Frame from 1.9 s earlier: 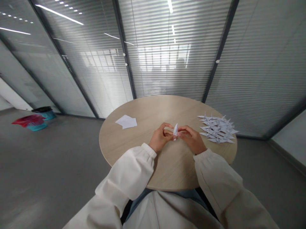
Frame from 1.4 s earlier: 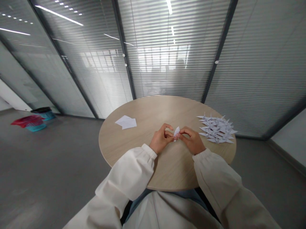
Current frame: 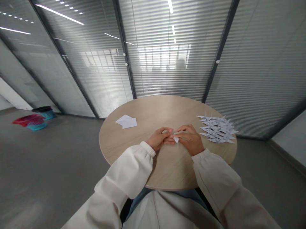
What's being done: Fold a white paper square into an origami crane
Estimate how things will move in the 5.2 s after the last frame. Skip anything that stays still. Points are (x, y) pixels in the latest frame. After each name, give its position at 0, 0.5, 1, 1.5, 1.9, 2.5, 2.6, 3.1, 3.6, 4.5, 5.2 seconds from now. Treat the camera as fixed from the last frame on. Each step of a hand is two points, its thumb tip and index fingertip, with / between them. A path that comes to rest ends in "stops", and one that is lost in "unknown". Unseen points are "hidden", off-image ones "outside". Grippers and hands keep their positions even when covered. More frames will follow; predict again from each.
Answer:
left hand: (173, 131)/(172, 131) (174, 134)/(174, 135) (174, 134)/(173, 135) (176, 137)/(174, 136) (177, 137)/(176, 138) (176, 137)/(176, 137) (176, 135)/(176, 135) (174, 131)/(175, 131) (176, 132)/(175, 131) (175, 134)/(174, 132) (173, 135)/(174, 133)
right hand: (176, 136)/(173, 137) (174, 139)/(172, 140) (175, 138)/(173, 139) (174, 141)/(178, 135) (175, 142)/(178, 136) (174, 141)/(175, 134) (174, 139)/(175, 133) (175, 135)/(174, 138) (175, 135)/(176, 141) (174, 136)/(175, 142) (172, 139)/(173, 138)

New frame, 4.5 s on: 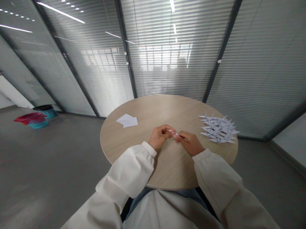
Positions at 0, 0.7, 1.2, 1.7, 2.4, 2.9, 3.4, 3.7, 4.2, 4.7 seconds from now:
left hand: (176, 133)/(175, 132) (174, 135)/(175, 133) (174, 136)/(177, 132) (175, 135)/(175, 132) (175, 132)/(175, 131) (175, 131)/(173, 132) (175, 131)/(174, 133) (173, 127)/(174, 133) (177, 133)/(175, 130) (176, 132)/(175, 131)

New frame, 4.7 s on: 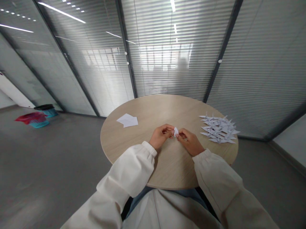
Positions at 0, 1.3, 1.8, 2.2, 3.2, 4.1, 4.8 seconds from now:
right hand: (177, 135)/(176, 137) (175, 139)/(175, 142) (174, 141)/(176, 146) (173, 141)/(176, 147) (178, 133)/(180, 139) (179, 133)/(178, 135) (175, 137)/(176, 132)

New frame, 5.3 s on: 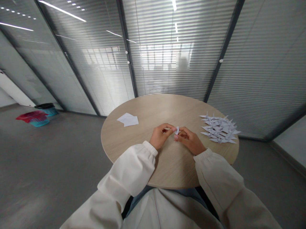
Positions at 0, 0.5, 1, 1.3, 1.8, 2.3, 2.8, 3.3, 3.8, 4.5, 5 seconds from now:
white origami paper crane: (177, 131) (175, 131) (175, 133) (175, 133) (175, 132) (173, 133) (175, 134) (174, 135) (176, 135) (174, 136) (174, 137)
left hand: (176, 130)/(176, 130) (174, 127)/(174, 129) (175, 129)/(174, 130) (176, 130)/(176, 132) (174, 127)/(173, 129) (172, 125)/(171, 128) (174, 127)/(172, 130) (173, 128)/(171, 133) (177, 131)/(175, 131) (174, 132)/(172, 130) (174, 133)/(173, 131)
right hand: (176, 137)/(176, 132) (177, 136)/(176, 137) (176, 135)/(176, 138) (176, 135)/(176, 139) (175, 137)/(176, 139) (175, 138)/(176, 141) (176, 137)/(174, 140) (175, 140)/(174, 143) (176, 138)/(175, 142) (175, 141)/(174, 145) (175, 142)/(174, 145)

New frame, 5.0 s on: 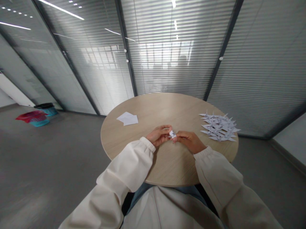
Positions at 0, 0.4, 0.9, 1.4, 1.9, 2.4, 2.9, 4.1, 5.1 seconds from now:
left hand: (173, 130)/(171, 129) (172, 128)/(170, 126) (170, 127)/(169, 125) (173, 126)/(177, 124) (177, 133)/(176, 132) (175, 132)/(175, 131) (175, 132)/(174, 131) (179, 136)/(177, 137) (178, 134)/(175, 135)
right hand: (173, 139)/(173, 142) (175, 137)/(174, 142) (177, 134)/(176, 140) (181, 129)/(183, 137) (178, 132)/(180, 138) (180, 131)/(178, 130) (178, 134)/(177, 132) (179, 133)/(179, 133) (179, 132)/(177, 132)

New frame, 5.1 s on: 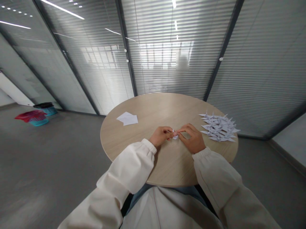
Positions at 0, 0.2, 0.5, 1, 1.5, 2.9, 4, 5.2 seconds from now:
white origami paper crane: (175, 135) (175, 135) (175, 135) (174, 134) (174, 134) (175, 137) hidden (226, 142)
left hand: (178, 135)/(176, 136) (178, 134)/(175, 137) (177, 133)/(176, 136) (177, 131)/(174, 134) (176, 131)/(174, 133) (178, 132)/(177, 135) (175, 129)/(174, 125) (160, 134)/(158, 127)

